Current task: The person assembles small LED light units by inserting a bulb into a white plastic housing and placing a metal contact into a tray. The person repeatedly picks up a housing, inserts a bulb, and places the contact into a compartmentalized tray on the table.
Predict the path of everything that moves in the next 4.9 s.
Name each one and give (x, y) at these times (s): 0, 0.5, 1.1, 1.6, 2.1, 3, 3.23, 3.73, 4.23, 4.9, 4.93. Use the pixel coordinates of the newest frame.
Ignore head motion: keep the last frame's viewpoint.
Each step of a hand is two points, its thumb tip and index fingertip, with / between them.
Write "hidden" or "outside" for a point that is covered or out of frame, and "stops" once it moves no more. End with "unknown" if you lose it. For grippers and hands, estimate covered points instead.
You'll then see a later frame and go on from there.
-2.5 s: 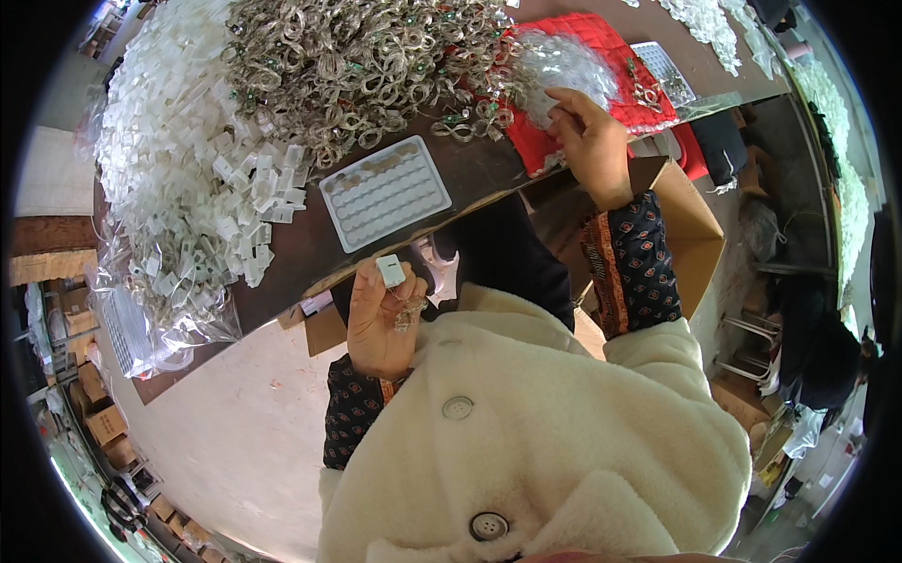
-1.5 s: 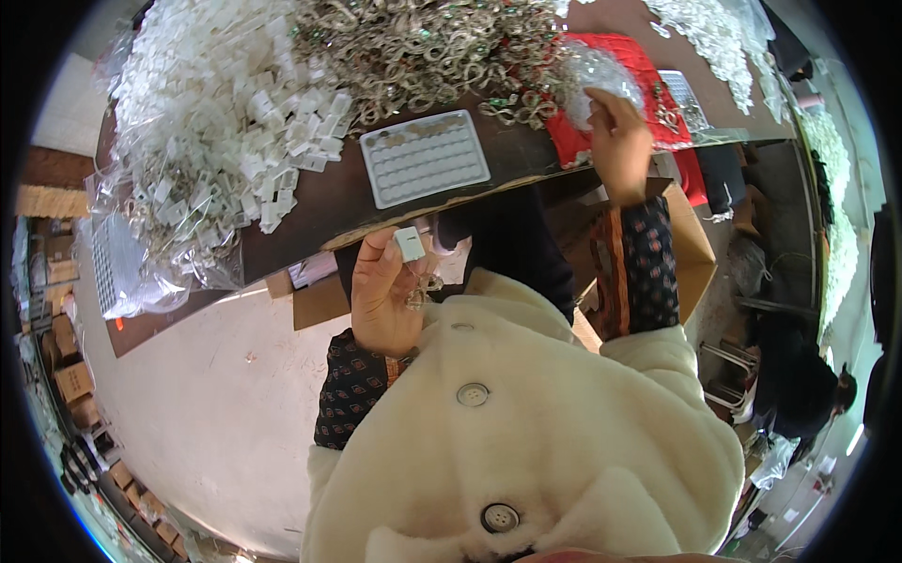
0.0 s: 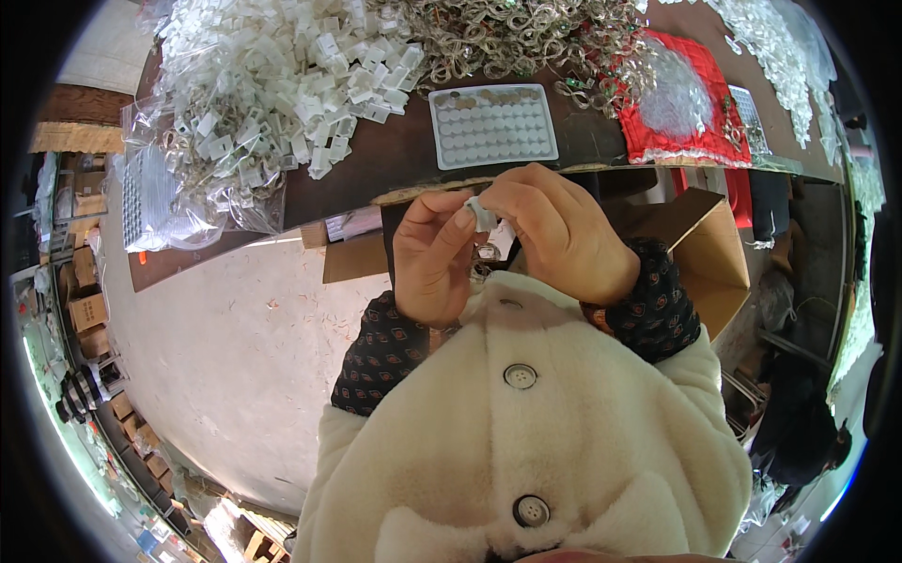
white plastic housing with LED wire attached: (481, 215) (473, 221) (471, 217) (473, 214) (464, 212) (436, 225) (430, 229) hidden hidden hidden hidden
white hinged plastic housing: hidden hidden hidden hidden hidden hidden hidden (323, 164) (322, 171) (438, 206) (440, 204)
coiled LED wire with circuit board: hidden hidden hidden (584, 87) (576, 86) (516, 193) (497, 210) (471, 198) (477, 180) stops
left hand: (456, 215)/(462, 198) (445, 215)/(461, 199) (445, 218)/(447, 201) (451, 213)/(458, 192) (445, 197)/(473, 187) (469, 209)/(464, 186) (465, 223)/(455, 184) (336, 163)/(317, 154) (332, 160)/(317, 160) (475, 203)/(465, 161) (475, 207)/(472, 168)
right hand: (504, 212)/(493, 196) (502, 221)/(475, 199) (485, 212)/(482, 198) (521, 178)/(510, 153) (595, 89)/(583, 76) (497, 211)/(487, 150) (505, 216)/(485, 194) (492, 200)/(484, 183) (493, 187)/(484, 177) (490, 177)/(483, 165) (492, 178)/(485, 166)

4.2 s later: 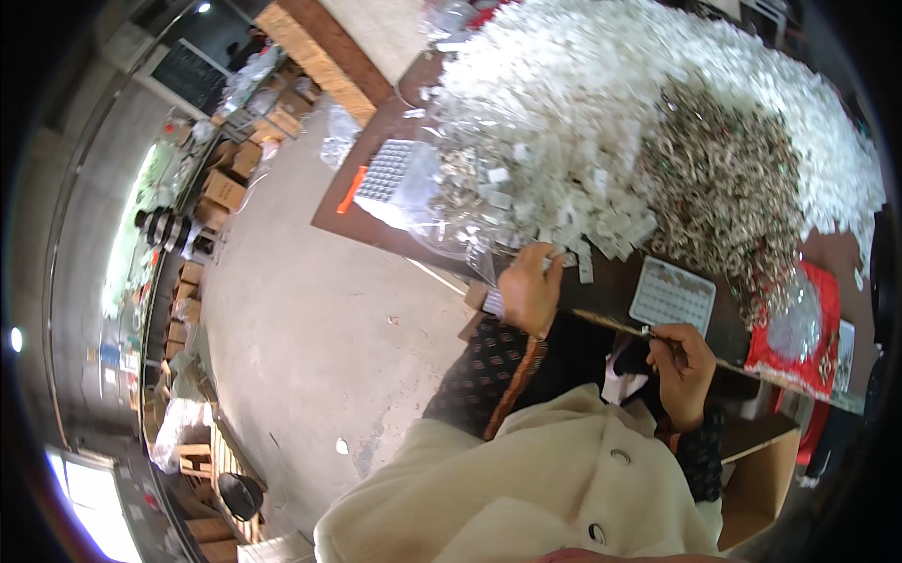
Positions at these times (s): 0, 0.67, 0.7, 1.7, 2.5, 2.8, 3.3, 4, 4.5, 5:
white hinged plastic housing: (547, 263) (616, 337) (616, 337) (610, 328) (635, 329) (631, 320) (619, 296) (625, 290) (601, 290) (552, 293)
coiled LED wire with circuit board: (653, 334) (655, 329) (655, 330) (653, 361) (678, 364) (659, 371) (632, 343) (622, 330) (611, 326) (563, 328)
small button cell battery: hidden hidden hidden hidden hidden hidden hidden (642, 299) (583, 277) (582, 275)
left hand: (558, 260)/(548, 253) (640, 348)/(649, 317) (638, 351)/(648, 324) (616, 356)/(609, 334) (633, 352)/(623, 335) (618, 344)/(613, 329) (611, 309)/(610, 298) (612, 305)/(611, 293) (592, 305)/(590, 293) (545, 307)/(544, 297)
right hand: (656, 343)/(655, 334) (661, 336)/(661, 326) (661, 338)/(662, 327) (636, 358)/(640, 345) (656, 359)/(669, 349) (643, 362)/(655, 341) (675, 305)/(674, 291) (655, 293)/(659, 288) (631, 290)/(633, 282) (587, 283)/(588, 275)

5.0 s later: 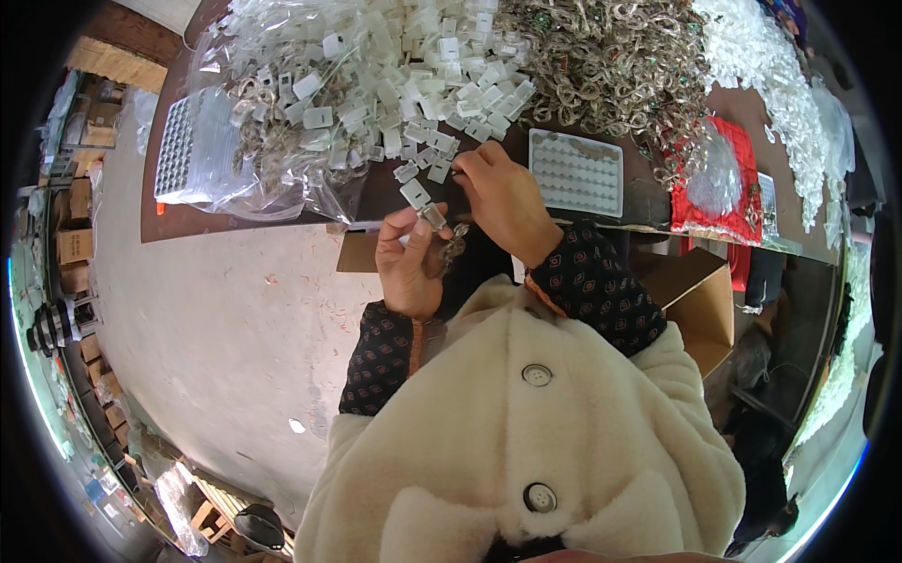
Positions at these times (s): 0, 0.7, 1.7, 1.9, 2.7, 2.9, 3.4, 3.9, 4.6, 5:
white hinged plastic housing: (423, 204) (517, 179) (502, 173) (518, 176) (533, 225) (535, 225) (549, 230) (559, 227) (584, 240) (584, 252)
coiled LED wire with circuit board: (454, 246) (528, 244) (510, 225) (518, 235) (522, 263) (528, 263) (533, 261) (555, 263) (573, 280) (565, 278)
left hand: (420, 225)/(414, 212) (503, 209)/(504, 191) (499, 203)/(496, 190) (505, 196)/(506, 188) (501, 210)/(522, 206) (517, 215)/(542, 216) (519, 217)/(549, 212) (544, 209)/(558, 220) (568, 233)/(576, 222) (570, 236)/(574, 228)
right hand: (461, 177)/(460, 168) (551, 209)/(536, 182) (529, 192)/(526, 183) (535, 196)/(528, 188) (548, 242)/(552, 229) (553, 244)/(552, 234) (575, 266)/(578, 241) (682, 199)/(687, 191) (625, 243)/(621, 230) (607, 256)/(599, 233)

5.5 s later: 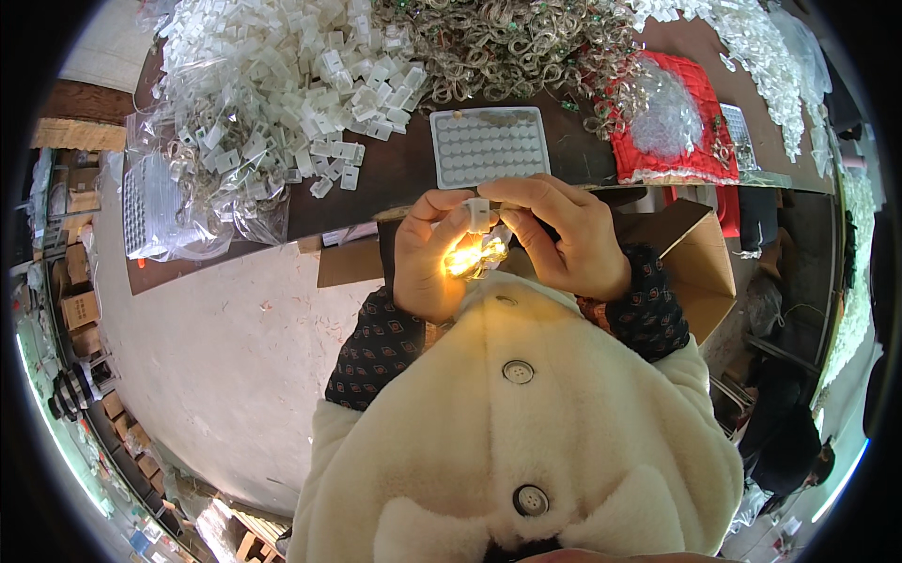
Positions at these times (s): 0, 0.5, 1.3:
left hand: (457, 213)/(469, 196) (453, 213)/(464, 195) (447, 214)/(451, 201)
right hand: (513, 214)/(493, 197) (494, 204)/(491, 197) (484, 207)/(479, 199)

